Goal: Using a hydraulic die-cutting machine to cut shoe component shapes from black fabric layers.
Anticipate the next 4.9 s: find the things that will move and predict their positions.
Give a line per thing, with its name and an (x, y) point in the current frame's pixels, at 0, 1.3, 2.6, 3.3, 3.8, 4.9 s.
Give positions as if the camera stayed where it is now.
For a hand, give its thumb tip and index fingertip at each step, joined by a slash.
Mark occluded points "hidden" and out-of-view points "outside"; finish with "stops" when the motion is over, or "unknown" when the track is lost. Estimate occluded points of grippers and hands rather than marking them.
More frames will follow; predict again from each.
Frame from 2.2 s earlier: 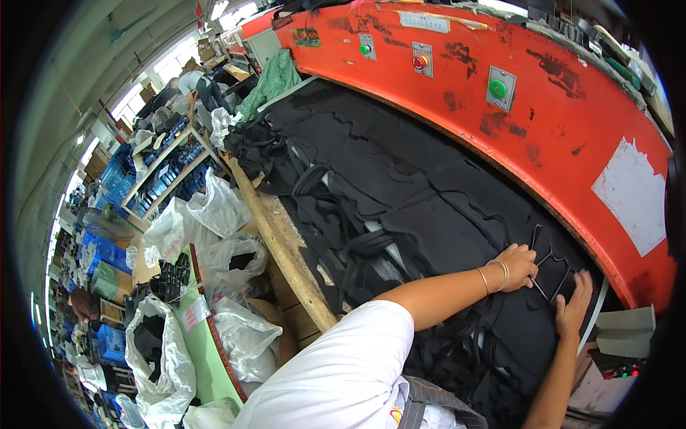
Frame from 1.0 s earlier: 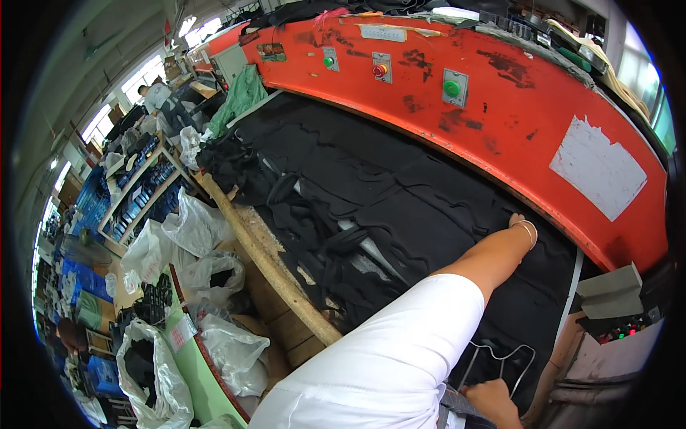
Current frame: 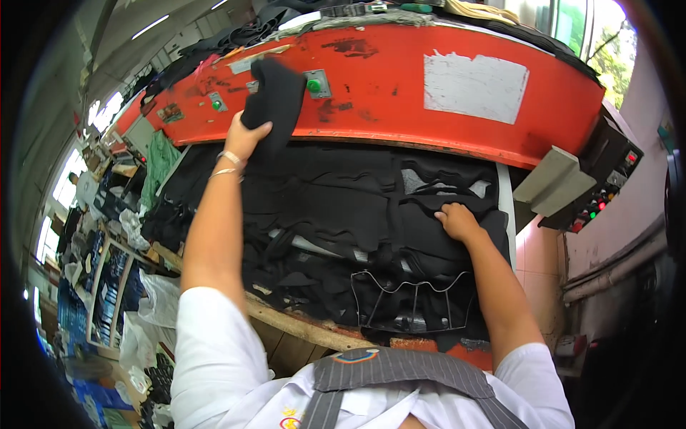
stack of black cut fabric pieces: (437, 231) (592, 241) hidden hidden hidden hidden
stack of black cut fabric pieces: (345, 212) (362, 216) hidden hidden hidden hidden
black fabric offcut webbing: (316, 263) (316, 263) (287, 233) (300, 239) (305, 233) (303, 240)
left hand: (264, 128)/(252, 113) (332, 219)/(340, 186) (336, 265)/(336, 261) (329, 269)/(329, 266) (331, 269)/(329, 266) (317, 256)/(324, 252)
right hand: (429, 214)/(439, 209) (611, 250)/(608, 228) (396, 141)/(409, 149) (401, 153)/(404, 149) (401, 148)/(404, 147) (335, 242)/(324, 226)

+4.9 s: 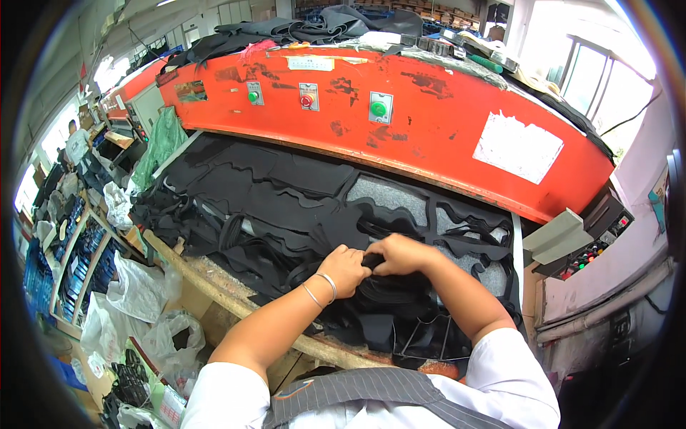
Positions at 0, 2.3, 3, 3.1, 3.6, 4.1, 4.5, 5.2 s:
stack of black cut fabric pieces: (311, 174) (311, 174) (326, 186) (326, 186) (322, 190) (315, 185) (320, 188) (324, 192)
stack of black cut fabric pieces: (249, 161) (249, 161) (249, 161) (249, 161) (273, 175) (274, 177) (271, 176) (263, 176)
black fabric offcut webbing: (343, 263) (231, 233) stops
right hand: (379, 270)/(368, 253) (331, 189)/(342, 191) (331, 173)/(335, 175) (334, 178)/(336, 177) (333, 178)/(337, 178) (330, 173)/(338, 174) (338, 181)/(343, 180) (344, 179)/(351, 181)

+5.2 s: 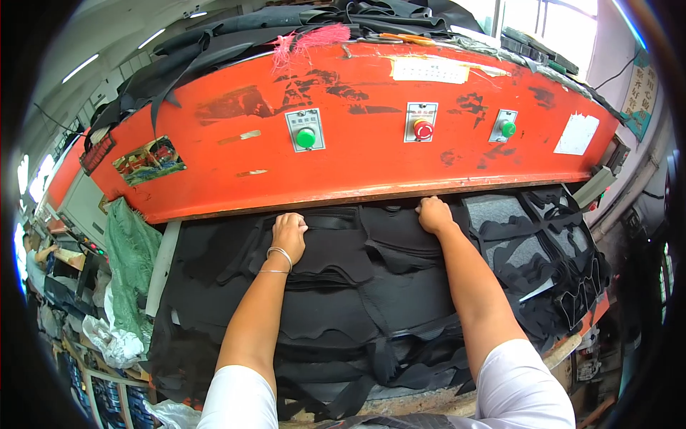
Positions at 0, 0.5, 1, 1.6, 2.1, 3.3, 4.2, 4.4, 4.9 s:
stack of black cut fabric pieces: (404, 235) (417, 240) (524, 188) hidden hidden hidden hidden hidden hidden
stack of black cut fabric pieces: (325, 252) (325, 255) (325, 255) (302, 218) hidden hidden hidden hidden hidden
stack of black cut fabric pieces: (413, 299) (413, 299) (413, 299) (405, 283) (405, 263) (394, 268) (477, 193) (312, 276) (313, 255)
black fabric offcut webbing: (375, 359) (375, 359) (375, 359) (375, 359) (302, 348) (346, 340) (331, 335) (313, 359) (297, 349)
left hand: (303, 226)/(302, 223) (319, 258)/(308, 231) (321, 254)/(307, 227) (281, 210)/(276, 197) (173, 222)/(176, 220) (298, 308)/(298, 265) (302, 313)/(300, 292) (323, 305)/(320, 278) (272, 349)/(278, 343)
right hand: (418, 210)/(423, 209) (428, 235)/(429, 204) (511, 209)/(515, 194) (428, 300)/(421, 262) (423, 289)/(411, 246) (419, 288)/(414, 254) (482, 224)/(478, 198) (314, 279)/(309, 257) (327, 262)/(333, 242)

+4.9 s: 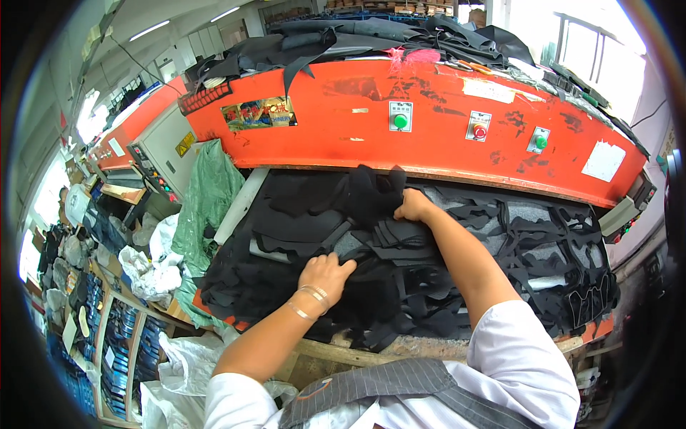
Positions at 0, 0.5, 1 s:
stack of black cut fabric pieces: (384, 212) (395, 218) (326, 280)
black fabric offcut webbing: (354, 284) (306, 289) (247, 285)
left hand: (337, 275)/(344, 270) (197, 298)/(199, 284) (205, 287)/(208, 271)
right hand: (394, 219)/(400, 206) (408, 221)/(413, 206) (357, 283)/(341, 267)

